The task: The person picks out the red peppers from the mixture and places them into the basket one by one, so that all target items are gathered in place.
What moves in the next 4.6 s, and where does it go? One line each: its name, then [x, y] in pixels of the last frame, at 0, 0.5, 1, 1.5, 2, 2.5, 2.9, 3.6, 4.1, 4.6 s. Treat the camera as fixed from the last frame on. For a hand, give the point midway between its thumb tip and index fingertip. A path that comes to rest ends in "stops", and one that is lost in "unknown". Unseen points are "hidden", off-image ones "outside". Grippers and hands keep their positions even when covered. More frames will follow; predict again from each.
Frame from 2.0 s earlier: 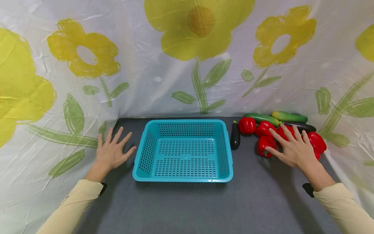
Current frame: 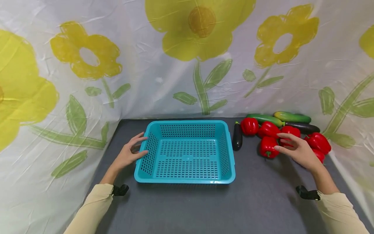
red bell pepper: [269, 148] [269, 148] [269, 148] [268, 147] [266, 147] [267, 147] [265, 145] [257, 142] [249, 140] [245, 136]
right hand: [268, 141] [263, 143] [258, 144] [257, 144] [256, 144] [258, 144] [257, 142] [248, 139] [241, 137] [237, 136]

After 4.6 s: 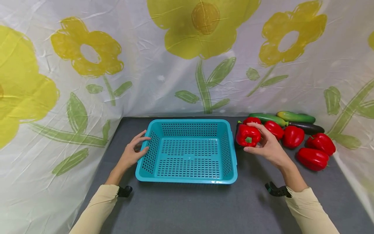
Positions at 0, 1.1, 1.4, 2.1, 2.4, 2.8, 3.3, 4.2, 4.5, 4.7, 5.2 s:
red bell pepper: [248, 136] [228, 129] [221, 126] [208, 124] [204, 122] [199, 121] [191, 123] [183, 128] [177, 132] [176, 133] [169, 140]
right hand: [239, 136] [220, 128] [213, 126] [201, 124] [196, 124] [193, 121] [185, 120] [179, 124] [175, 127] [172, 129] [165, 134]

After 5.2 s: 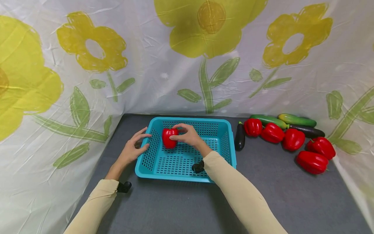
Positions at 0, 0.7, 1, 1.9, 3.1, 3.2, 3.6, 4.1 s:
right hand: [166, 132] [164, 134] [163, 133] [164, 132] [182, 126] [185, 126] [201, 126] [225, 128]

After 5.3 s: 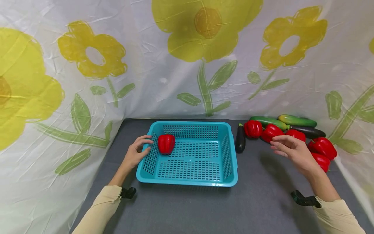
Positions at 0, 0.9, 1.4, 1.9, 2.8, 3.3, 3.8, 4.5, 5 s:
red bell pepper: [316, 162] [316, 162] [316, 162] [316, 162] [313, 162] [313, 162] [313, 162] [310, 155] [302, 149]
right hand: [266, 142] [303, 151] [321, 154] [315, 156] [307, 158] [305, 158] [305, 158] [305, 152] [299, 146]

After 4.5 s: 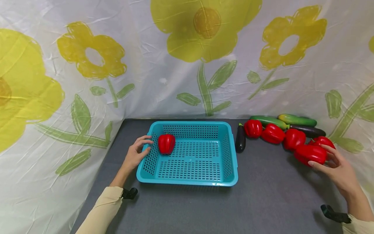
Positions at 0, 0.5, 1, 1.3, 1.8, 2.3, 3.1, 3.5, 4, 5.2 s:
red bell pepper: [310, 155] [302, 148] [290, 144] [284, 144] [269, 139] [257, 135] [237, 125] [226, 120] [213, 120] [190, 129]
right hand: [306, 151] [299, 146] [287, 141] [279, 139] [265, 132] [251, 129] [231, 120] [222, 116] [209, 116] [186, 125]

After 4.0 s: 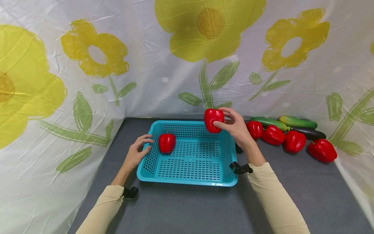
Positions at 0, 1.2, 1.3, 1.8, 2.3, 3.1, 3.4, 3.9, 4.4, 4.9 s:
red bell pepper: [214, 120] [191, 129] [190, 131] [185, 136] [184, 139] [183, 144] stops
right hand: [210, 116] [187, 124] [186, 126] [181, 130] [180, 135] [179, 139] [179, 139] [180, 139] [184, 137] [187, 129]

